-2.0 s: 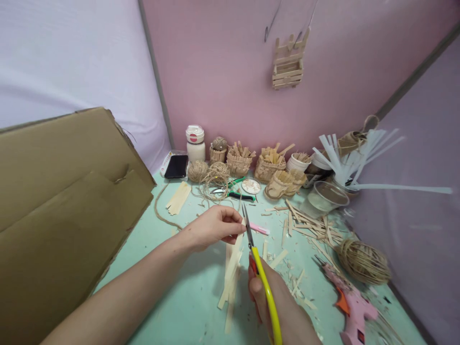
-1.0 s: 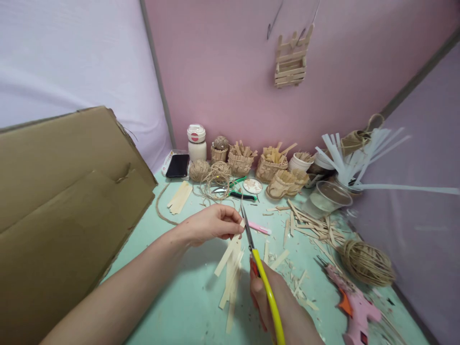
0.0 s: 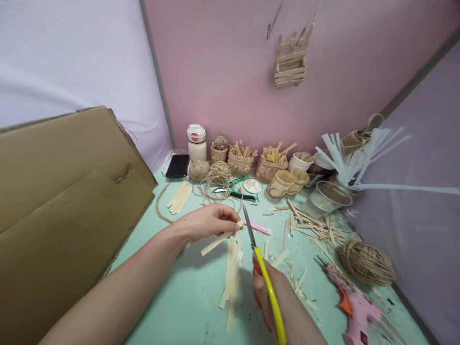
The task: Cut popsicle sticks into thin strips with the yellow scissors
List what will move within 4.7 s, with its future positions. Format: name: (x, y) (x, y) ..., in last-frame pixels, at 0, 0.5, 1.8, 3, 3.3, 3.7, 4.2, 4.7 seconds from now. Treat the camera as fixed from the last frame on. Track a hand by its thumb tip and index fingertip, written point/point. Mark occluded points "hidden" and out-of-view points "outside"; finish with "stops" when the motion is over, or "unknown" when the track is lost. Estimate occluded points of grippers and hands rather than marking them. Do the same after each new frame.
flat popsicle stick: (221, 240) (226, 223) (238, 245) (241, 250) (238, 248) (228, 244) (220, 236) (212, 230)
right hand: (247, 268)/(257, 281) (255, 266)/(254, 280) (248, 276)/(247, 278) (245, 276)/(243, 264) (246, 277)/(244, 263) (243, 272)/(246, 277) (248, 278)/(245, 266) (248, 280)/(246, 287)

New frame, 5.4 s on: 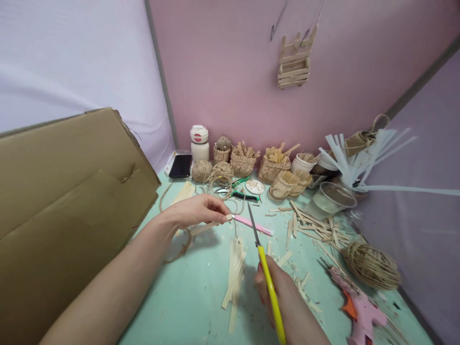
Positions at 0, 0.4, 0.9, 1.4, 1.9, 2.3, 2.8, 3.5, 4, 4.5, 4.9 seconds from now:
yellow-handled scissors: (263, 258) (263, 257) (262, 257) (273, 256) (296, 256) (293, 256) (291, 256) (290, 255) (282, 252) (270, 257) (279, 256)
flat popsicle stick: (211, 225) (211, 219) (172, 188) (178, 192) hidden hidden hidden hidden hidden hidden hidden
flat popsicle stick: hidden hidden hidden hidden hidden hidden (234, 263) (222, 254) (249, 267) (251, 274) (254, 269)
left hand: (229, 221)/(231, 220) (227, 208)/(226, 205) (185, 175)/(180, 174) (188, 176)/(184, 181) (229, 247)/(231, 241) (232, 263)/(234, 243) (233, 264)/(235, 243) (238, 232)/(238, 228) (260, 237)/(256, 229) (263, 238)/(260, 232) (240, 201)/(238, 200)
right hand: (251, 270)/(258, 284) (248, 268)/(259, 281) (249, 271)/(258, 283) (258, 264)/(264, 278) (277, 259)/(275, 268) (280, 266)/(272, 271) (279, 268)/(271, 275) (275, 262)/(271, 274) (252, 260)/(263, 263) (249, 269)/(260, 272) (253, 264)/(266, 271)

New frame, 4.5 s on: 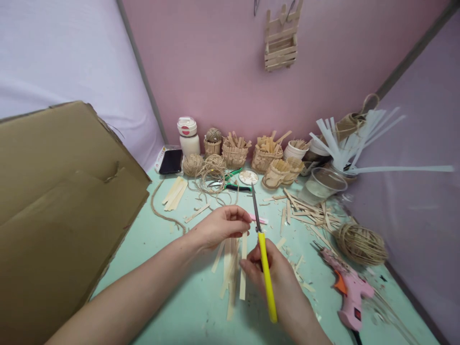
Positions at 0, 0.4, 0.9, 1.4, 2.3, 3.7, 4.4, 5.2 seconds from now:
yellow-handled scissors: (263, 245) (271, 244) (290, 243) (283, 244) hidden (255, 248) stops
flat popsicle stick: (244, 264) (246, 259) (254, 253) (251, 255) (231, 226) (235, 246) (231, 244) (221, 241)
left hand: (254, 228)/(252, 223) (230, 193)/(229, 192) (245, 217)/(246, 224) (262, 228)/(257, 234) (241, 206)/(236, 210) (245, 219)/(241, 220) (244, 219)/(241, 220) (241, 220)/(238, 221)
right hand: (242, 259)/(253, 260) (245, 254)/(258, 259) (253, 246)/(270, 255) (248, 248)/(264, 255) unknown

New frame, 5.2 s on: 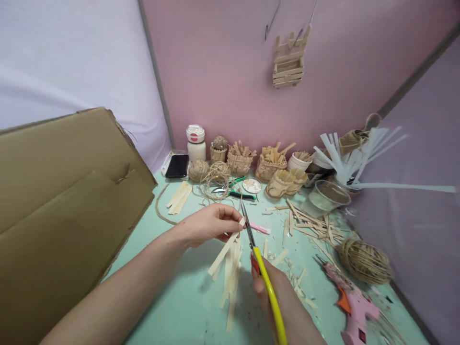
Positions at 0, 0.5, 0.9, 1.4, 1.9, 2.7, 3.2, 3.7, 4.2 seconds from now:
flat popsicle stick: (226, 247) (223, 244) (221, 243) (218, 237) (220, 224) (222, 230) (221, 223) (232, 235) (237, 243)
left hand: (247, 228)/(243, 229) (245, 228)/(243, 229) (243, 228)/(243, 229) (242, 227)/(241, 231) (242, 225)/(241, 225) (242, 219)/(243, 222) (241, 214)/(241, 217) (244, 218)/(243, 219) (247, 224)/(244, 224)
right hand: (246, 268)/(245, 272) (245, 266)/(250, 278) (245, 265)/(258, 281) (243, 266)/(261, 282) (249, 265)/(257, 278) (244, 263)/(249, 272) (252, 260)/(255, 249) (247, 259)/(246, 272) (242, 261)/(245, 277)

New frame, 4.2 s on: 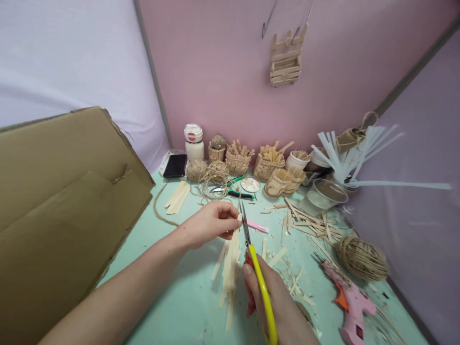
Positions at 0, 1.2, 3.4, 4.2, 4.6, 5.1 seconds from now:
flat popsicle stick: (235, 242) (238, 248) (218, 242) (220, 243) (214, 240) (206, 229)
left hand: (245, 224)/(242, 223) (248, 226)/(242, 225) (240, 225)/(237, 227) (242, 225)/(238, 226) (238, 228)/(237, 230) (228, 228)/(232, 233)

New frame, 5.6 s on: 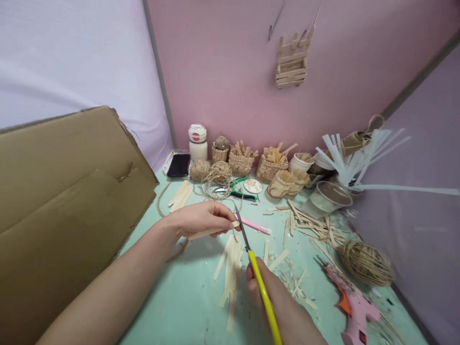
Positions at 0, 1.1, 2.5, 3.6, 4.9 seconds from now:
yellow-handled scissors: (254, 263) hidden (263, 253) (294, 250) (277, 250)
flat popsicle stick: (213, 231) (211, 233) (175, 194) hidden hidden
flat popsicle stick: (221, 263) (221, 263) (221, 263) (225, 264) (246, 240)
left hand: (238, 227)/(240, 232) (235, 228)/(236, 234) (184, 178)/(182, 177) (222, 251)/(221, 253) (242, 232)/(248, 227)

